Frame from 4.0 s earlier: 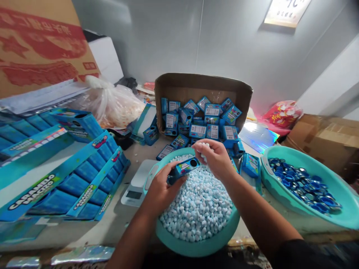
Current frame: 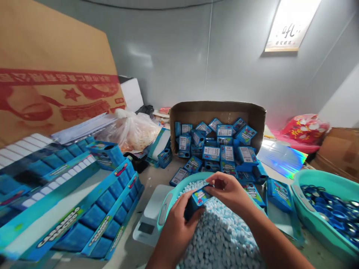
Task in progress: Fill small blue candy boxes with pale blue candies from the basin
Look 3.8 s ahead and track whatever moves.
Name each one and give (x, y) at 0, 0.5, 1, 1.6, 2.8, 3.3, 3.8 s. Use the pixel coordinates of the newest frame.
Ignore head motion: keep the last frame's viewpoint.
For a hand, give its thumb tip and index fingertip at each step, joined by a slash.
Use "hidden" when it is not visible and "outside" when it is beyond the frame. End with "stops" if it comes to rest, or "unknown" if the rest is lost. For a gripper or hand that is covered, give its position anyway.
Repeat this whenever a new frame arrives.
small blue candy box: (200, 197) (150, 183) (156, 198) stops
left hand: (199, 206)/(196, 191) (154, 194)/(143, 185) (135, 244)/(128, 228) outside/(112, 268) outside/(118, 267) outside outside
right hand: (206, 187)/(206, 183) (198, 211)/(195, 204) (205, 204)/(203, 205) (203, 192)/(207, 192) (160, 190)/(159, 187) (159, 190)/(158, 185) (158, 192)/(156, 184)

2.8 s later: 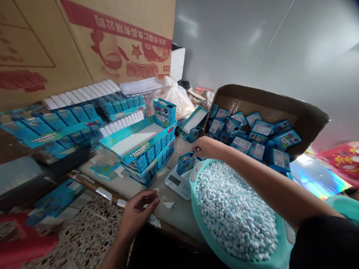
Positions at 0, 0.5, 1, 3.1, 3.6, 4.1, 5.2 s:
left hand: (159, 199)/(156, 194) (158, 199)/(157, 195) (157, 196)/(156, 193) (208, 204)/(208, 205) (209, 175)/(210, 174) (196, 153)/(195, 153) (228, 194)/(234, 192)

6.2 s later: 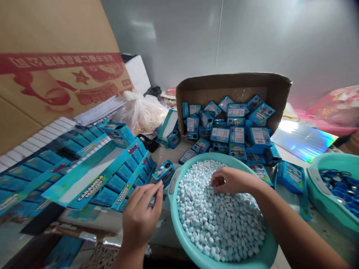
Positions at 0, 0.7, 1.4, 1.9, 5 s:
left hand: (162, 189)/(166, 185) (190, 210)/(197, 211) (165, 176)/(168, 173) (166, 167)/(170, 168) (187, 197)/(189, 192)
right hand: (216, 193)/(212, 188) (217, 194)/(213, 189) (217, 195)/(212, 187) (217, 195)/(211, 186) (200, 194)/(191, 189)

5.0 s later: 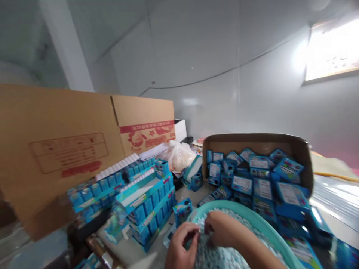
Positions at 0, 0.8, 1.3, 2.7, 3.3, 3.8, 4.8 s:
small blue candy box: (183, 211) (183, 211) (183, 211) (186, 212) (152, 162) (157, 172) (147, 179)
left hand: (198, 232)/(201, 232) (186, 199)/(189, 200) (174, 193)/(175, 191) (185, 215)/(188, 197) (151, 166)/(160, 157) (155, 168)/(158, 166) (160, 162)/(150, 168)
right hand: (214, 246)/(206, 237) (205, 227)/(208, 232) (213, 248)/(212, 248) (213, 229)/(211, 223) (215, 236)/(212, 228) (214, 233)/(208, 225) (214, 234)/(209, 227)

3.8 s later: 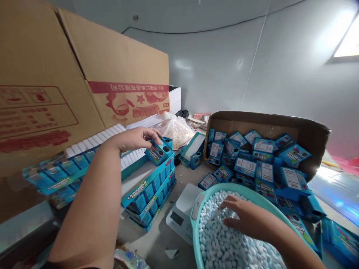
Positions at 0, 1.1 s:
small blue candy box: (158, 152) (145, 161)
left hand: (156, 148)/(159, 146) (162, 140)/(147, 146)

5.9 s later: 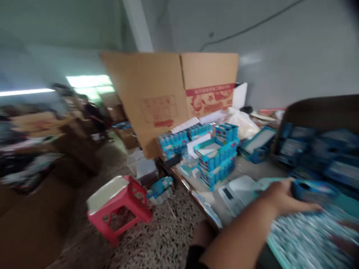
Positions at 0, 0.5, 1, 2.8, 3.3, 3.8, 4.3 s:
small blue candy box: hidden (310, 186) (306, 181) (327, 190) (325, 196) stops
handful of pale blue candies: hidden hidden hidden outside outside outside (358, 190)

